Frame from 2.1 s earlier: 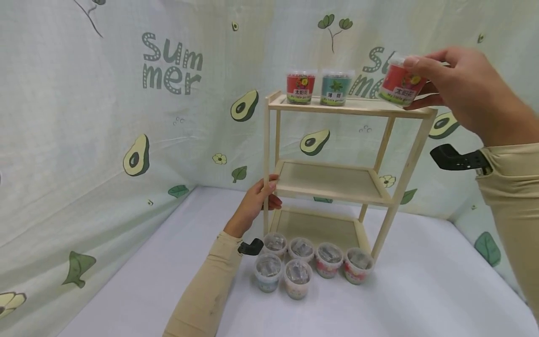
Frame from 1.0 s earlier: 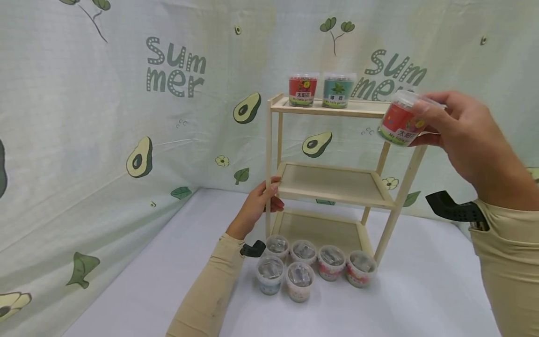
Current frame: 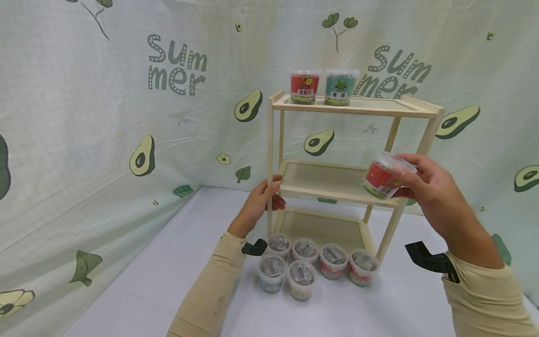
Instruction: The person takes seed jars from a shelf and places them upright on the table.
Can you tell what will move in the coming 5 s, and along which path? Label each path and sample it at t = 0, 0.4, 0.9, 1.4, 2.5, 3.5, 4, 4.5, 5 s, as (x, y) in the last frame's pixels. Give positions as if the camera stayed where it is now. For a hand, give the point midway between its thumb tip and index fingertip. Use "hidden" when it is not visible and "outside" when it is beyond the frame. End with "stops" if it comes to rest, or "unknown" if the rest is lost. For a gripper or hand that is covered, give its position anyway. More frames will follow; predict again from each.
red-label seed jar: (387, 175) (380, 189) (368, 214) (351, 250) (338, 280) (334, 288) stops
right hand: (397, 164) (391, 179) (377, 205) (356, 241) (342, 272) (338, 287) (340, 285) (342, 283) (340, 281)

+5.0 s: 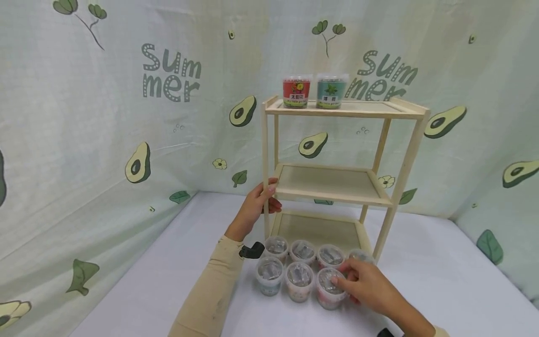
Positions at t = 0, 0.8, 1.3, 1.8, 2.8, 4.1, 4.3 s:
right hand: (337, 280) (343, 282) (350, 274) (347, 260) (347, 227) (372, 140) (384, 114)

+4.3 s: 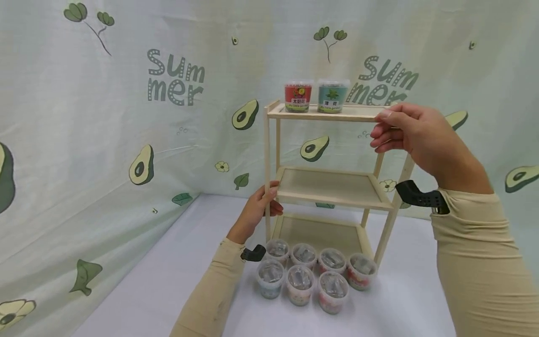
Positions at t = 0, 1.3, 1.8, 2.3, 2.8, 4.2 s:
teal-label seed jar: (332, 96) (332, 96) (332, 96) (332, 96) (331, 96) (348, 88)
right hand: (384, 118) (364, 66) (357, 67) (346, 69) (329, 82) (346, 69)

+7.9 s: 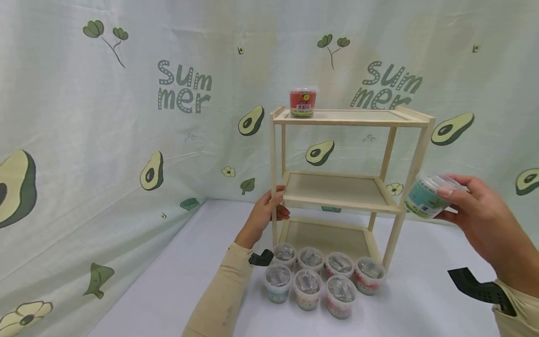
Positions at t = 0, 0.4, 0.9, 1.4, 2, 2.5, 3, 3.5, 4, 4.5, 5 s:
teal-label seed jar: (430, 197) (425, 216) (423, 242) (425, 251) (417, 261) (407, 268) (404, 277) (402, 280) stops
right hand: (448, 186) (438, 206) (433, 233) (434, 243) (425, 251) (415, 257) (413, 267) (409, 273) stops

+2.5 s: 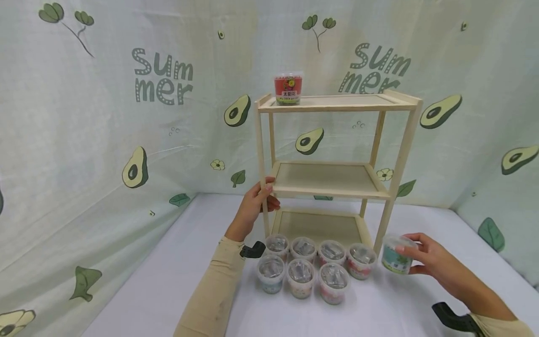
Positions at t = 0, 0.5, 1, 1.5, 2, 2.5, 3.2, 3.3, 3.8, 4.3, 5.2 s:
teal-label seed jar: (398, 255) (395, 263) (393, 267) stops
right hand: (405, 243) (404, 253) (400, 259) (400, 261) (401, 260) (400, 260) (400, 259) (399, 259) (399, 259) (398, 259) (412, 247)

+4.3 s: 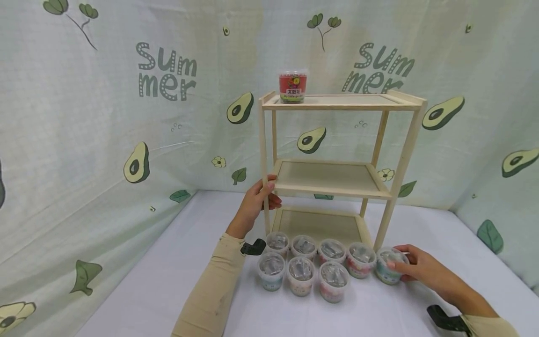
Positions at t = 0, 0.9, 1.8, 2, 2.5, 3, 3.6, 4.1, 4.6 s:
right hand: (398, 259) (412, 247) (416, 245) (417, 245) (415, 243) (412, 238) (424, 220) (430, 199) (436, 169)

